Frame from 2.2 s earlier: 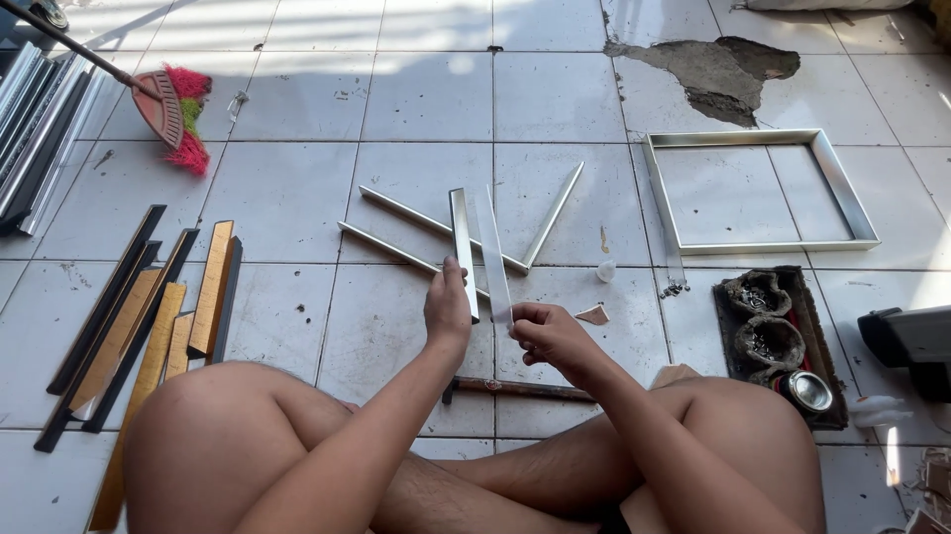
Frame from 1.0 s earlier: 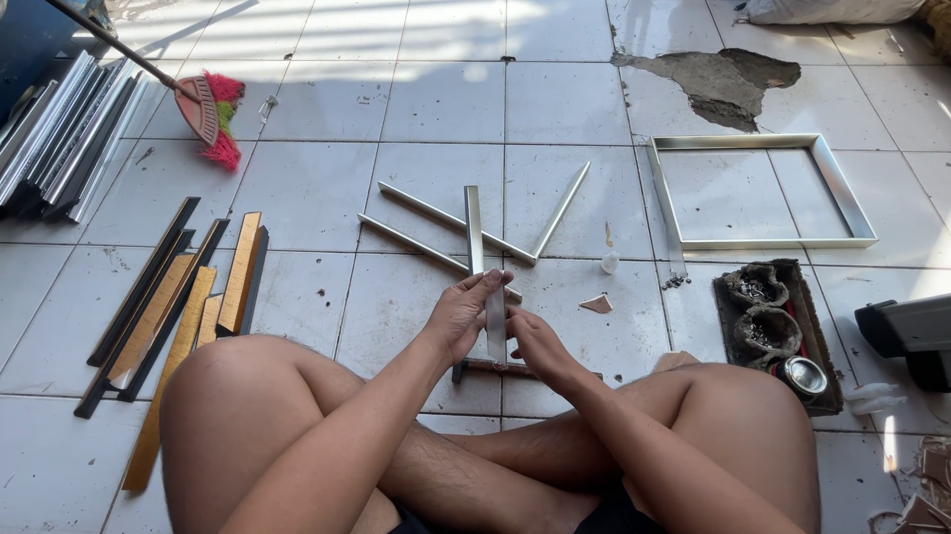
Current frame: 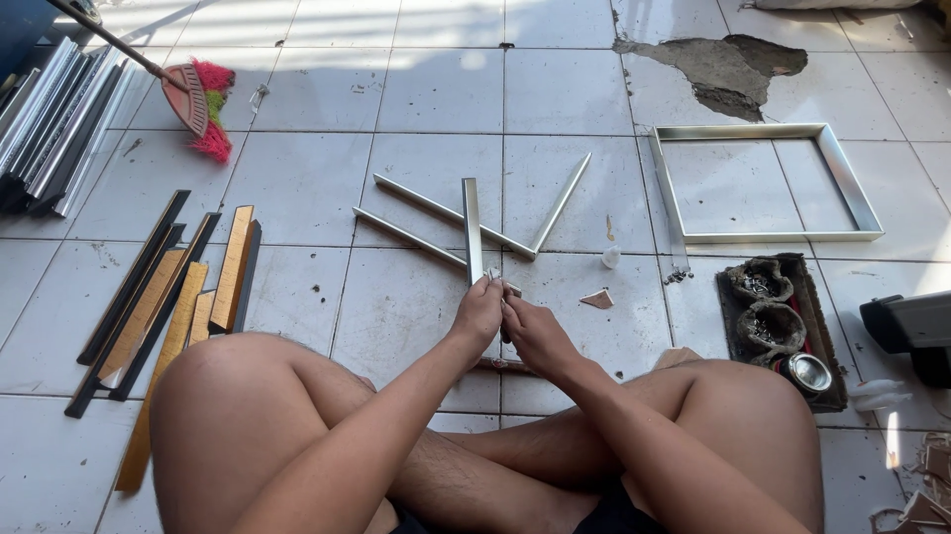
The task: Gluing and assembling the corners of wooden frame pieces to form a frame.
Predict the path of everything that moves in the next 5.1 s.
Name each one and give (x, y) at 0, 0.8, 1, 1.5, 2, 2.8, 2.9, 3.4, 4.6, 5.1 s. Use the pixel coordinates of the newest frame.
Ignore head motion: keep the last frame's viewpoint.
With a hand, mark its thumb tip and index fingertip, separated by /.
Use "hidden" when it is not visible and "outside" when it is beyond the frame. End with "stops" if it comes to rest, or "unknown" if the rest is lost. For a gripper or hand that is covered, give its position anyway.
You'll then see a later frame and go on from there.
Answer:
clear plastic film strip: (501, 288) (502, 310) (504, 301) (527, 288) (519, 289) (518, 284) (517, 284) (523, 280) (516, 287) hidden
left hand: (500, 281)/(513, 297) (495, 311)/(499, 304) (498, 306)/(504, 296) (514, 289)/(518, 289) (510, 289)/(510, 292) (510, 290)/(516, 280) (509, 289)/(516, 281) (515, 287)/(517, 278) (509, 292)/(511, 290) (492, 285)/(487, 279)
right hand: (504, 302)/(500, 322) (508, 305)/(510, 302) (513, 294)/(510, 292) (526, 283)/(530, 284) (520, 283)/(514, 287) (519, 287)/(511, 286) (520, 289)/(511, 287) (528, 285)/(519, 276) (519, 289)/(521, 277) (546, 258)/(569, 236)

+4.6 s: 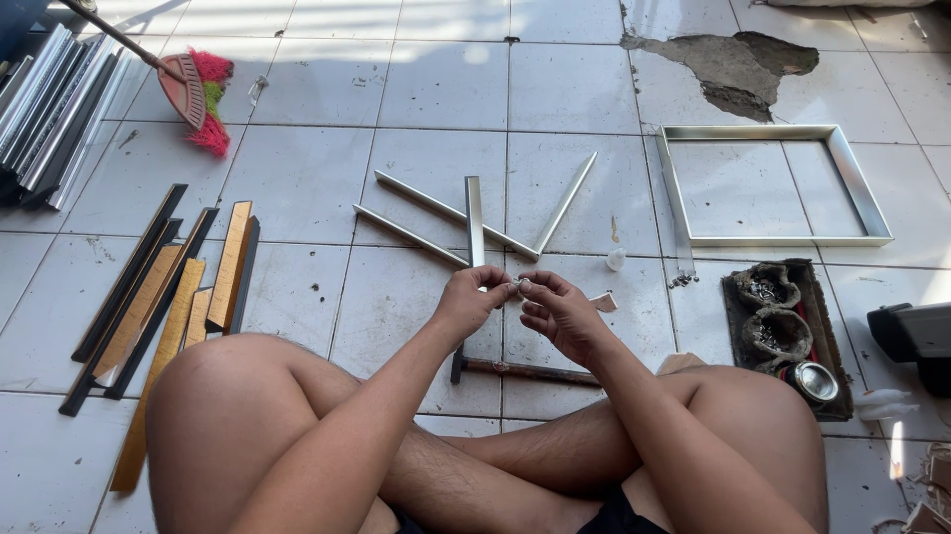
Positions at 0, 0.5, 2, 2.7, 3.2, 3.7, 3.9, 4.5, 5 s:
short silver frame piece: (475, 237) (478, 235) (581, 210) (571, 201) (552, 197) stops
long silver frame piece: (435, 248) (435, 248) (452, 212) (452, 205) (447, 212) stops
L-shaped silver frame half: (536, 257) (536, 257) (536, 257) (538, 238) (530, 227) stops
left hand: (512, 292)/(514, 289) (494, 285)/(489, 279) (512, 275)/(518, 265) (518, 267)/(521, 262) (519, 269)/(520, 265) (519, 269)/(523, 262) (519, 270)/(521, 264) stops
right hand: (522, 289)/(524, 277) (550, 258)/(572, 235) (557, 251)/(568, 263) (545, 247)/(561, 255) (548, 246)/(558, 264) (550, 239)/(552, 274) (548, 236)/(551, 273) stops

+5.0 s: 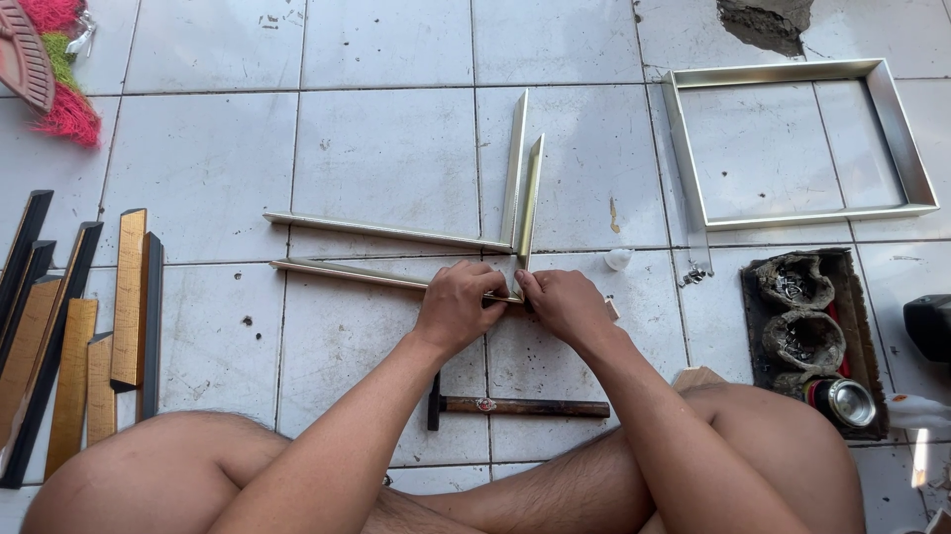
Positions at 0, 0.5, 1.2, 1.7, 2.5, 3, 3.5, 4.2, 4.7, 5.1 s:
left hand: (503, 301)/(498, 298) (503, 305)/(496, 300) (501, 305)/(494, 301) (502, 306)/(494, 302) (501, 306)/(496, 303) (501, 306)/(499, 303) (501, 305)/(504, 303) (503, 306)/(518, 282) (509, 308)/(519, 300) (508, 308)/(520, 298)
right hand: (525, 274)/(532, 309) (524, 276)/(533, 313) (521, 283)/(530, 315) (521, 279)/(528, 313) (520, 281)/(528, 315) (520, 282)/(530, 318) (519, 278)/(528, 318) (526, 300)/(534, 327) (537, 334)/(528, 333) (534, 332)/(520, 322)

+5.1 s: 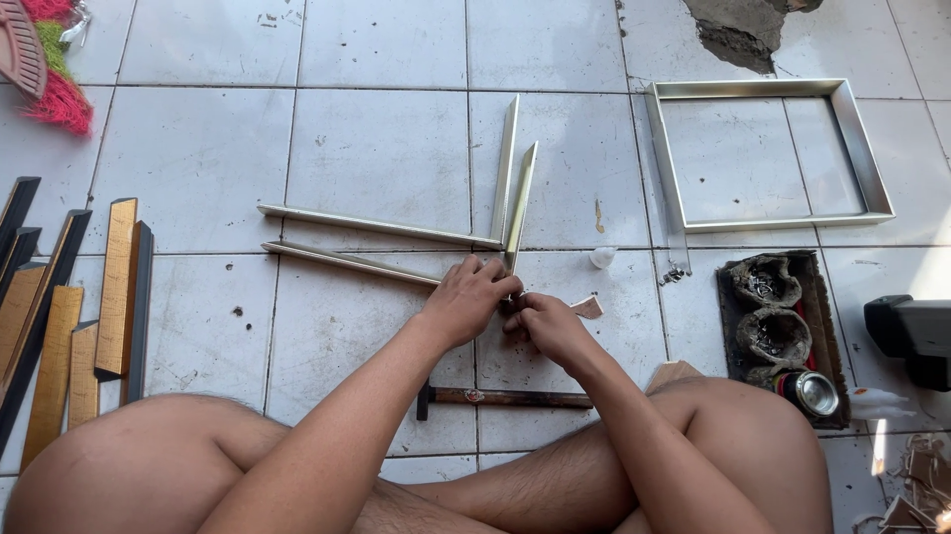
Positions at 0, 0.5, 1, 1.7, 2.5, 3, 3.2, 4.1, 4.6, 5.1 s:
small white glue bottle: (602, 257) (602, 257) (587, 259) (533, 307) (536, 296) (533, 296) (532, 295) (528, 298) (528, 299) (536, 292)
left hand: (495, 301)/(506, 291) (496, 299)/(506, 296) (499, 298)/(510, 293) (497, 298)/(507, 294) (490, 299)/(487, 288) (492, 297)/(490, 288) (490, 298)/(489, 291) (498, 293)/(512, 284) stops
right hand: (520, 322)/(507, 314) (635, 280)/(648, 257) (575, 270)/(577, 266) (529, 322)/(542, 318) (522, 295)/(530, 301) (515, 303)/(525, 309) (514, 305)/(523, 310) (516, 311)/(526, 314) (515, 311)/(527, 313) (518, 297)/(526, 303)

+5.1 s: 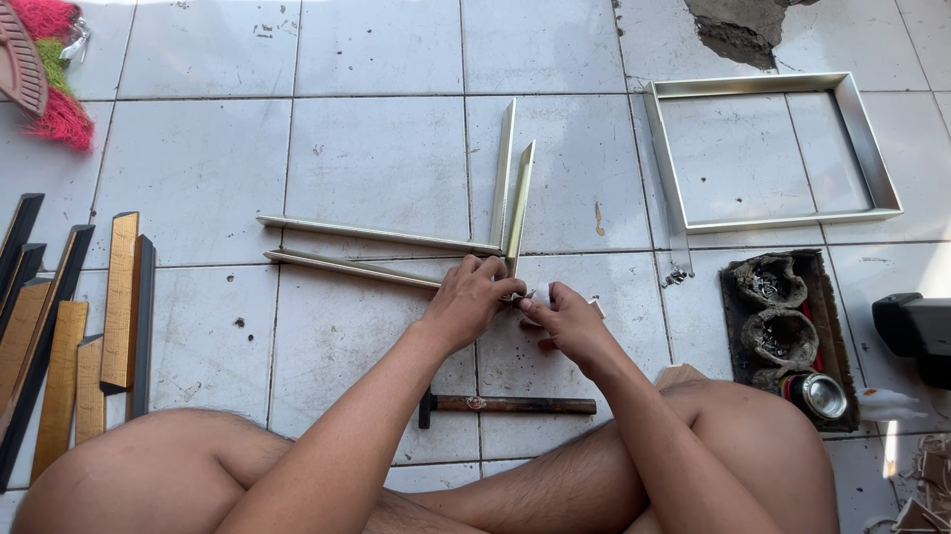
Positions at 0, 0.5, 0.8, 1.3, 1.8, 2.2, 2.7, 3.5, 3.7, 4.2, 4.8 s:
small white glue bottle: (538, 298) (532, 318) (532, 320) (529, 321) (530, 321) (530, 320) (531, 320) (583, 255) (582, 260) stops
left hand: (497, 302)/(514, 293) (497, 304)/(513, 295) (497, 304)/(513, 295) (497, 305)/(513, 294) (498, 304)/(514, 294) (498, 305)/(514, 296) (498, 303)/(513, 296) (496, 303)/(513, 295) (497, 304)/(512, 295) (491, 310)/(504, 270) (474, 300)/(490, 272)
right hand: (520, 304)/(528, 309) (526, 336)/(539, 330) (523, 338)/(538, 335) (521, 338)/(538, 339) (523, 336)/(538, 342) (524, 336)/(537, 341) (525, 336)/(537, 340) (574, 263)/(585, 245) (571, 269)/(580, 247) (602, 286)/(624, 259) (538, 305)/(542, 294)

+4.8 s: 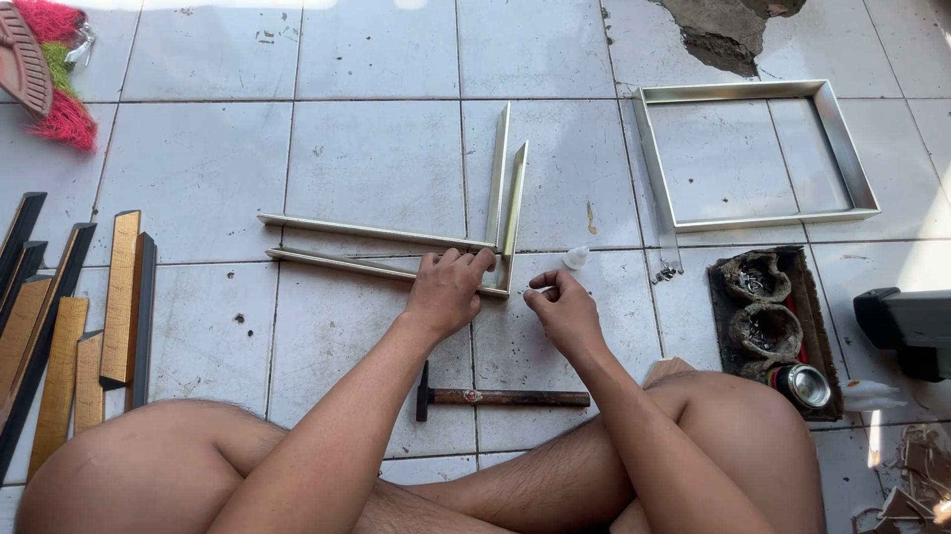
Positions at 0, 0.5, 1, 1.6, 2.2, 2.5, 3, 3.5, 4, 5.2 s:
short silver frame piece: (514, 217) (518, 215) (515, 214) (533, 254) (584, 274) (608, 343) (562, 391) (541, 379) (506, 398) (452, 434)
long silver frame piece: (386, 273) (391, 271) (390, 271) (398, 301) (355, 215) (330, 233) (298, 303) (309, 298) (338, 284) (369, 249)
small white glue bottle: (576, 258) (576, 258) (576, 258) (576, 258) (576, 258) (576, 258) (576, 258) (576, 258) (589, 255) (544, 315)
left hand: (469, 295)/(484, 268) (472, 296)/(487, 265) (472, 292)/(486, 266) (476, 305)/(447, 309) (460, 320)/(421, 288) (441, 349)/(436, 307) (449, 310)/(443, 302) (435, 293)/(423, 289) (442, 284)/(431, 285) (454, 293)/(426, 265)
right hand: (531, 298)/(535, 288) (519, 272)/(526, 279) (523, 258)/(526, 273) (523, 275)/(514, 285) (515, 329)/(517, 306) (497, 378)/(500, 338) (488, 369)/(493, 326) (530, 343)/(526, 300) (578, 261)/(582, 247) (530, 350)/(528, 329)

